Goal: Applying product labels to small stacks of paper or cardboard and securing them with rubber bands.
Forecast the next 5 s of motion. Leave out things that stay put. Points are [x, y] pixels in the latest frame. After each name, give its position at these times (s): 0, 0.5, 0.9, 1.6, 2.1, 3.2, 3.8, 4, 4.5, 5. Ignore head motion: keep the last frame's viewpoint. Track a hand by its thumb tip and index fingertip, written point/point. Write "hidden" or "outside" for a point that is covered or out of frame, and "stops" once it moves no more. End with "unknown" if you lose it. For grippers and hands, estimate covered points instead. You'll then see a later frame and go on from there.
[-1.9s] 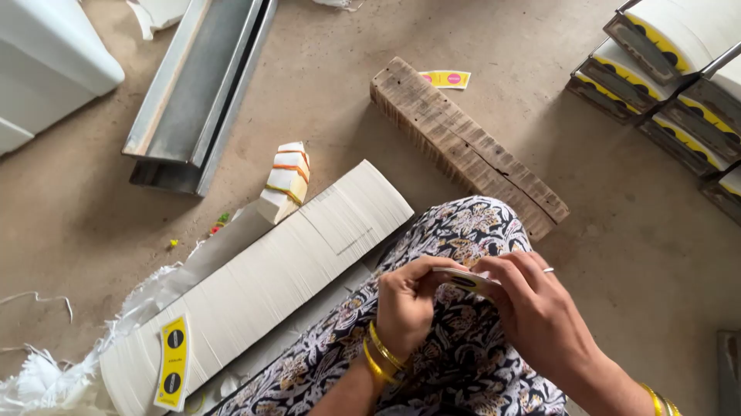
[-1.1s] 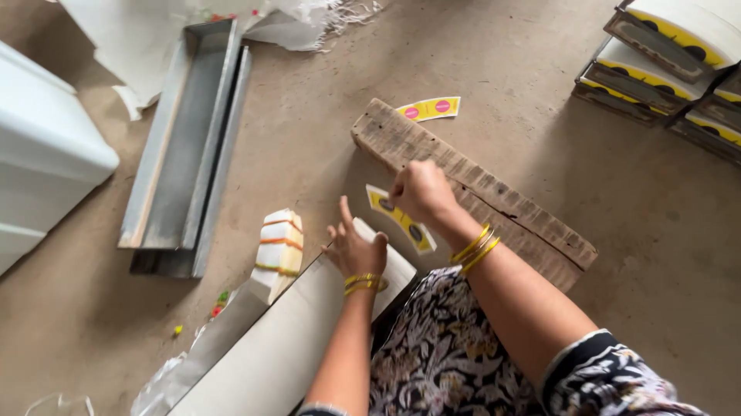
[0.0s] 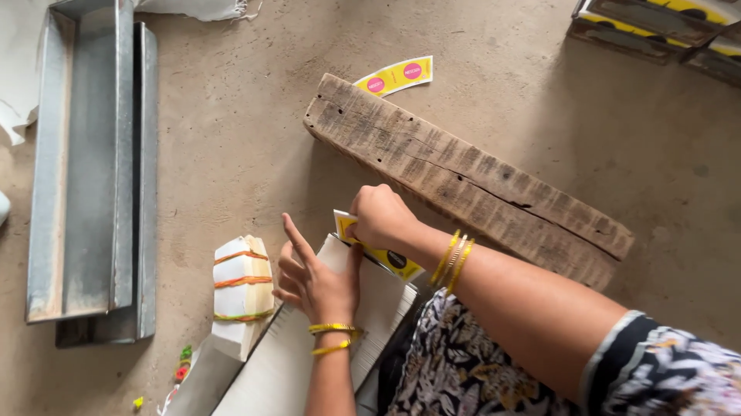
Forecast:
left hand: [365, 240]/[278, 218] [359, 230]/[266, 226] stops
right hand: [350, 235]/[354, 220] [345, 235]/[347, 226] [349, 241]/[350, 231] [403, 263]/[387, 239] [402, 261]/[398, 259] [427, 264]/[426, 257] [355, 226]/[358, 218] [351, 229]/[353, 223] [374, 238]/[379, 233] [407, 253]/[400, 249]

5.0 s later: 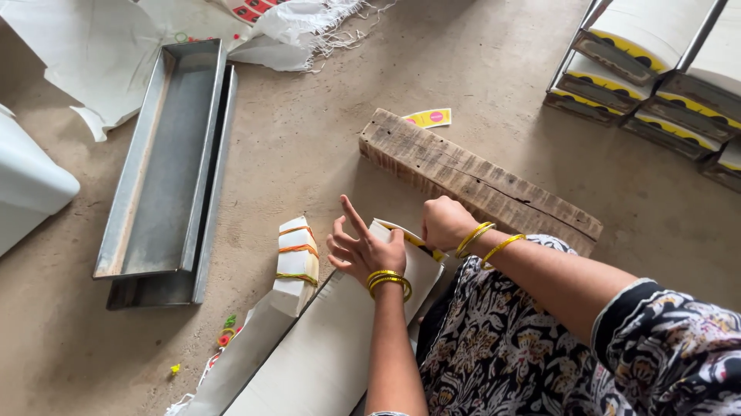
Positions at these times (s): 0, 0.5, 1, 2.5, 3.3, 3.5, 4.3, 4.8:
white paper bundle with rubber bands: [296, 265] [296, 265] [296, 265] [297, 254] [370, 175] [398, 220] [374, 222] [392, 199]
left hand: [396, 234]/[340, 199] [395, 236]/[338, 201] [397, 231]/[341, 199] [317, 263]/[277, 237] [397, 179]/[371, 151] [423, 228]/[407, 201] [381, 214]/[363, 202] [418, 215]/[397, 189]
right hand: [433, 244]/[427, 242] [432, 251]/[427, 249] [424, 249]/[425, 247] [452, 253]/[446, 245] [461, 125]/[453, 132] [464, 122]/[454, 127] [466, 118]/[457, 122] [474, 116]/[463, 120]

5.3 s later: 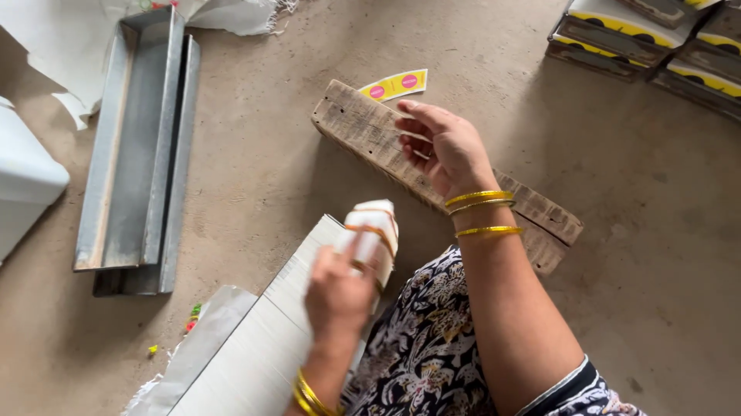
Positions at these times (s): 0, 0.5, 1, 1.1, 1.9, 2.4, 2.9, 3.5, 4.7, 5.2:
white paper bundle with rubber bands: [368, 245] [265, 198] [258, 252] stops
left hand: [388, 263]/[356, 267] [265, 204]/[244, 184] [368, 236]/[305, 203] [360, 233]/[294, 201] outside outside outside outside/[429, 415] [446, 400]/[455, 390] outside/[411, 368]
right hand: [418, 104]/[406, 108] [390, 131]/[383, 136] [351, 183]/[352, 190] [358, 197]/[356, 201] [375, 224]/[381, 218] [376, 237]/[379, 218] outside outside outside/[477, 408] outside/[474, 399]

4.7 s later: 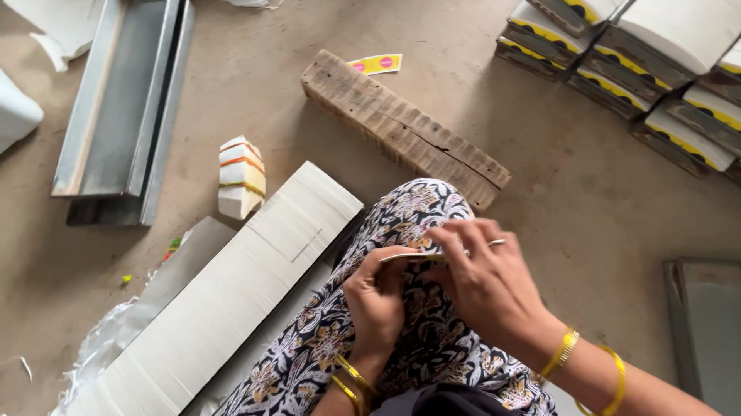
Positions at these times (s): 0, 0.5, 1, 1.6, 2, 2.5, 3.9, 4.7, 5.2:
thin stack of yellow labels with black circles: [421, 257] [420, 261] [406, 253] [336, 193] [335, 168] [332, 173] [332, 171] [338, 175] [329, 173]
left hand: [405, 258]/[413, 249] [403, 277]/[379, 230] [383, 250]/[395, 239] [301, 172]/[272, 130] [305, 164]/[273, 142] [323, 152]/[254, 134] [349, 167]/[267, 152] [349, 182]/[269, 158] [346, 186]/[266, 157]
right hand: [431, 272]/[431, 228] [442, 262]/[428, 237] [417, 261]/[412, 241] [322, 167]/[318, 156] [325, 150]/[325, 141] [323, 161]/[323, 157] [356, 190]/[358, 184] [361, 194]/[366, 186] [361, 199]/[365, 192]

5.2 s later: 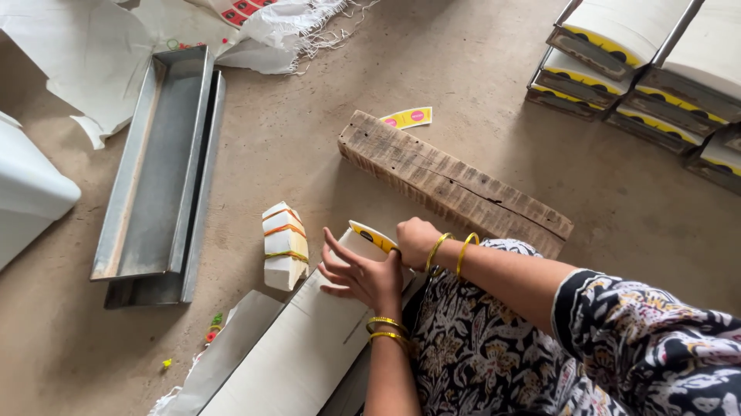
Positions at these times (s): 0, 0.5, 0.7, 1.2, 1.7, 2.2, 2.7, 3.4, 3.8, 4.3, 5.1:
thin stack of yellow labels with black circles: [381, 240] [386, 243] [388, 244] [392, 247] [392, 246] [391, 246] [389, 251] [388, 250] [388, 250] [392, 248] [396, 245]
right hand: [413, 264]/[415, 256] [414, 257]/[420, 252] [412, 257]/[418, 249] [407, 255]/[411, 247] [373, 231]/[375, 227] [389, 239]/[390, 233] [413, 256]/[414, 253] [410, 262]/[414, 261] [415, 261]/[414, 260] [386, 235]/[386, 231] [383, 233]/[385, 231]

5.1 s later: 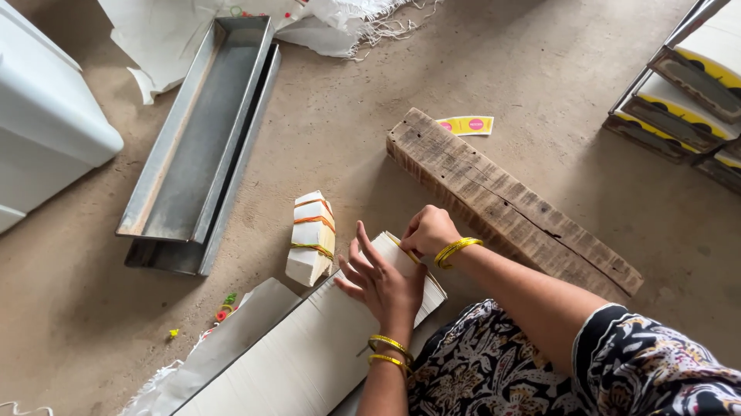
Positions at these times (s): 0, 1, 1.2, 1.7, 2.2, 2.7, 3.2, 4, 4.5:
white paper bundle with rubber bands: [310, 238] [310, 238] [310, 238] [310, 238] [310, 238] [318, 234] [311, 190] [411, 229] [381, 237]
left hand: [428, 261]/[356, 225] [429, 268]/[347, 233] [424, 273]/[348, 233] [422, 275]/[348, 231] [419, 277]/[346, 234] [325, 267]/[311, 246] [328, 195]/[283, 161] [446, 269]/[412, 236] [393, 234]/[373, 204]
right hand: [405, 244]/[408, 242] [424, 262]/[428, 262] [429, 267]/[432, 265] [432, 275]/[435, 274] [434, 279]/[439, 276] [434, 213]/[441, 217] [469, 152]/[462, 161] [520, 135]/[504, 142] [521, 130]/[507, 136]

